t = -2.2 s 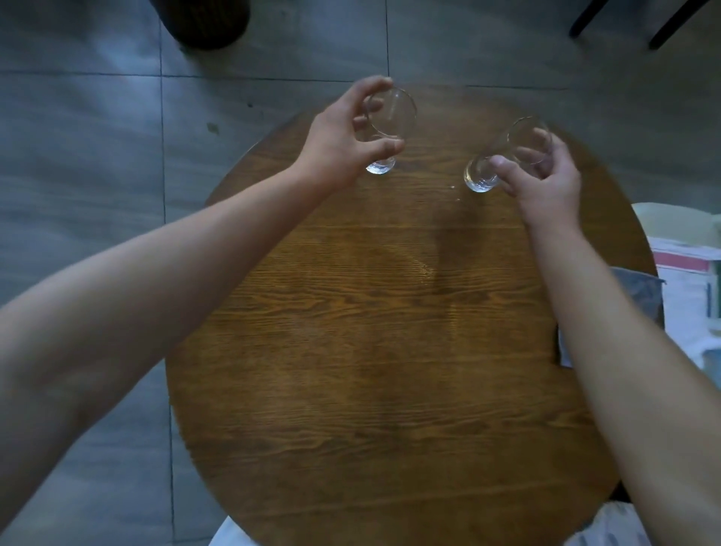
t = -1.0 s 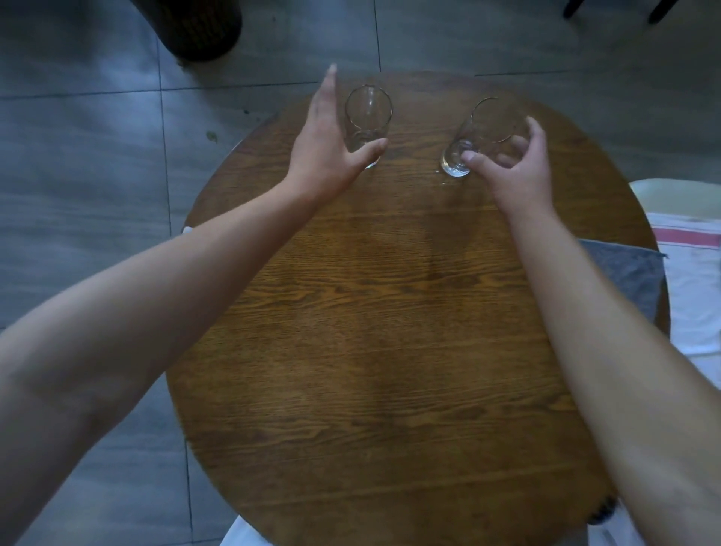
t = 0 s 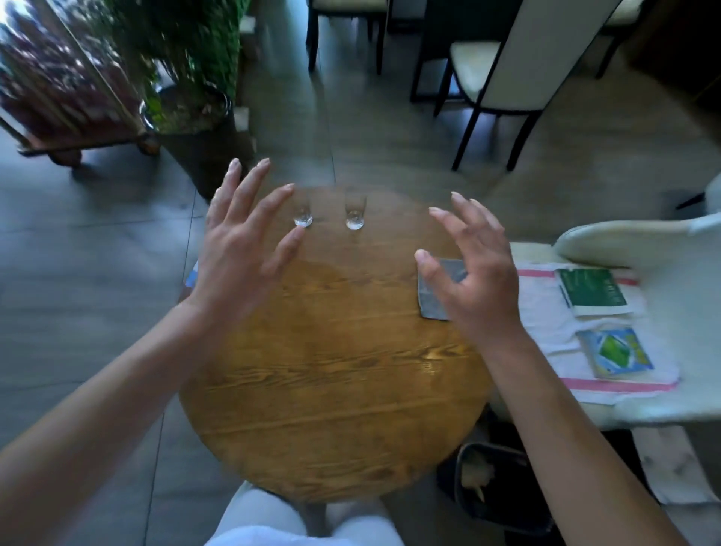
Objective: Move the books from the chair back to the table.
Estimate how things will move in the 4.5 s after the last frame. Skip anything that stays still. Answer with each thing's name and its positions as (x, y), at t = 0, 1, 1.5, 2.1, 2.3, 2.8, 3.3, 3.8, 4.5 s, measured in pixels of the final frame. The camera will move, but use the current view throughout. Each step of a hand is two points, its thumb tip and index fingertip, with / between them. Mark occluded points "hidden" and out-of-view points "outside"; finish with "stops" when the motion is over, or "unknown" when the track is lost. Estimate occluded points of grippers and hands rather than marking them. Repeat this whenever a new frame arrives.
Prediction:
left hand: (299, 226)/(289, 189) (349, 287)/(350, 186) (688, 464)/(703, 359) outside outside outside outside (608, 274)/(606, 259) (577, 274)/(570, 266)
right hand: (423, 248)/(435, 210) (589, 435)/(713, 317) outside outside outside outside outside (696, 352)/(717, 352) (617, 353)/(627, 373)

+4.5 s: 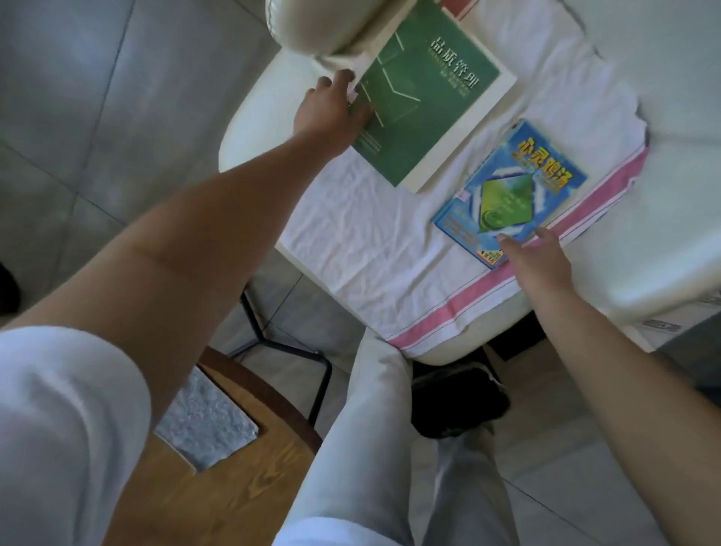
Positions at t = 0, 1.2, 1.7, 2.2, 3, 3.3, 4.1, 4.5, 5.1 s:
green book: (426, 92) (441, 98) (452, 108) (409, 150) hidden hidden outside outside outside
blue book with green diamond: (509, 196) (513, 188) (521, 183) (555, 236) hidden hidden outside outside outside
left hand: (366, 100)/(350, 73) (405, 106)/(389, 101) (420, 139)/(418, 127) (381, 212)/(377, 190) unknown
right hand: (500, 234)/(537, 230) (495, 223)/(499, 220) (507, 218)/(509, 208) (568, 281)/(568, 275) unknown

